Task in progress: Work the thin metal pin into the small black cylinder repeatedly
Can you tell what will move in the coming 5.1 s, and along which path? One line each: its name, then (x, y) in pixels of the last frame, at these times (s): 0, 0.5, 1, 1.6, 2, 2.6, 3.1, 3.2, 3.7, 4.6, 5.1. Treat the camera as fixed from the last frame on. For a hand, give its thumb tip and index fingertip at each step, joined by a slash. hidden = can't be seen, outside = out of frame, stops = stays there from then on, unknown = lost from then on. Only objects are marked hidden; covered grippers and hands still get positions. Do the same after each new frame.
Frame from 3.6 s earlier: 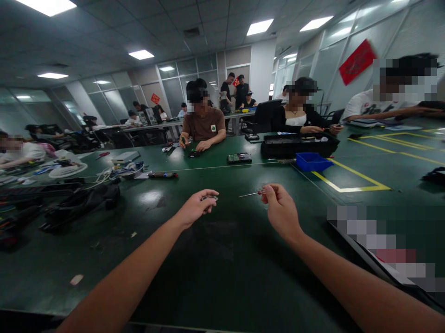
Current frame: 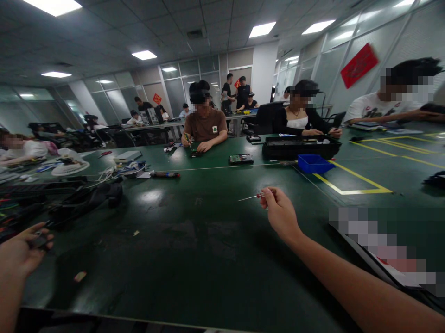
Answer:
small black cylinder with silver rim: hidden hidden (60, 227) (190, 197) (223, 210) stops
thin metal pin tool with red handle: (252, 197) (252, 197) (251, 198) (251, 199) (251, 208) (244, 203) (244, 205) (244, 206) (245, 205) (245, 203) (243, 206)
right hand: (265, 189)/(260, 194) (266, 189)/(260, 194) (264, 189)/(259, 194) (262, 191)/(258, 196) (259, 193)/(256, 202) (253, 198)/(249, 198) (251, 203)/(248, 203) (252, 201)/(248, 205) (255, 199)/(251, 198) (255, 194)/(251, 198) (251, 202)/(248, 204)

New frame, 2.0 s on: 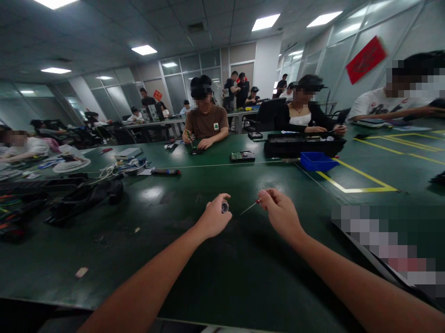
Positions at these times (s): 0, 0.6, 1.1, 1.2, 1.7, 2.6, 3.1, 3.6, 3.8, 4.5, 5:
thin metal pin tool with red handle: (252, 205) (246, 200) stops
right hand: (261, 190)/(258, 199) (255, 196)/(251, 196) (253, 200)/(249, 201) (254, 199)/(250, 203) (256, 196)/(252, 196) (257, 192)/(252, 195) (253, 200)/(249, 202) (255, 198)/(250, 197) (252, 196)/(250, 195) (258, 192)/(254, 195) (253, 198)/(251, 200)

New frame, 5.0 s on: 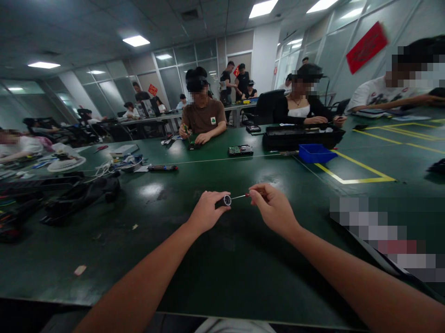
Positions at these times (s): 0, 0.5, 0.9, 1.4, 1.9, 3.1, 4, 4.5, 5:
small black cylinder with silver rim: (224, 201) (223, 201) (223, 200) (223, 200) (226, 201) (223, 200) (228, 207) (210, 187) (230, 204)
left hand: (229, 207)/(231, 195) (229, 207)/(231, 195) (226, 206)/(230, 194) (229, 206)/(229, 195) (231, 208)/(231, 200) (226, 205)/(231, 194) (228, 211)/(234, 202) (218, 190)/(217, 183) (238, 206)/(239, 206)
right hand: (251, 191)/(249, 194) (251, 191)/(249, 189) (258, 183)/(255, 188) (254, 186)/(250, 189) (250, 193)/(249, 194) (260, 180)/(257, 190) (249, 192)/(246, 195) (255, 187)/(252, 190) (258, 186)/(254, 188)

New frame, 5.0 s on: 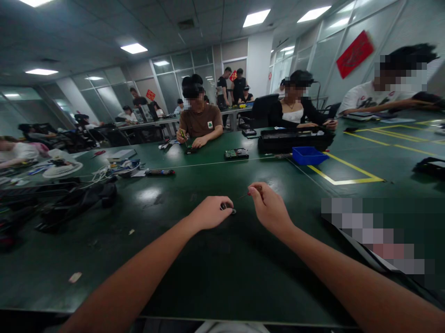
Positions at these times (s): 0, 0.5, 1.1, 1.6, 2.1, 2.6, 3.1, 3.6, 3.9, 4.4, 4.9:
small black cylinder with silver rim: (225, 206) (227, 207) (144, 197) (60, 229) (41, 240) (39, 239) (43, 240) (114, 213) (151, 199) (222, 205) (221, 202)
left hand: (233, 208)/(233, 208) (232, 210)/(230, 208) (147, 189)/(149, 188) (69, 223)/(70, 217) (47, 236)/(47, 228) stops

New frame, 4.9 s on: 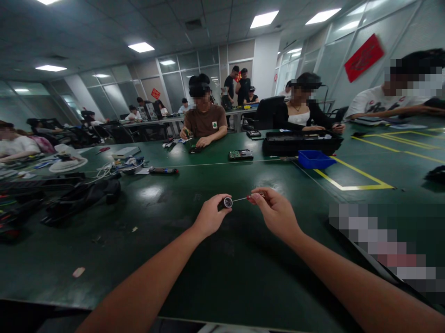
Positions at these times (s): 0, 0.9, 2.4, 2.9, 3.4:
small black cylinder with silver rim: (225, 203) (228, 206) (237, 216) (245, 220) (188, 197)
left hand: (229, 209)/(232, 197) (233, 212)/(236, 201) (246, 219)/(245, 218) (251, 226)/(250, 221) (193, 186)/(195, 189)
right hand: (253, 194)/(250, 194) (256, 194)/(252, 193) (259, 187)/(256, 190) stops

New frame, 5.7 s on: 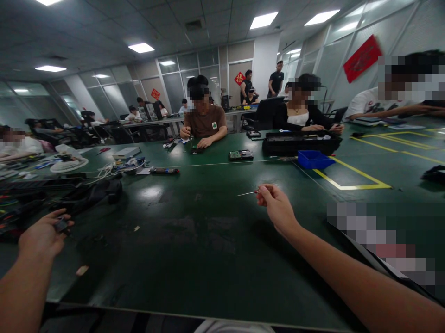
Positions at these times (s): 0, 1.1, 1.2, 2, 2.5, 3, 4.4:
small black cylinder with silver rim: hidden (217, 196) (223, 199) (225, 202) (226, 206) (224, 202) (227, 206)
thin metal pin tool with red handle: (250, 192) (249, 204) (247, 201) (242, 199) (245, 201) (243, 197) (245, 202)
right hand: (260, 186)/(257, 189) (258, 189)/(255, 196) (258, 188)/(255, 193) (251, 194)/(252, 202) (257, 193)/(252, 193) (255, 190)/(252, 194) (253, 196)/(249, 198)

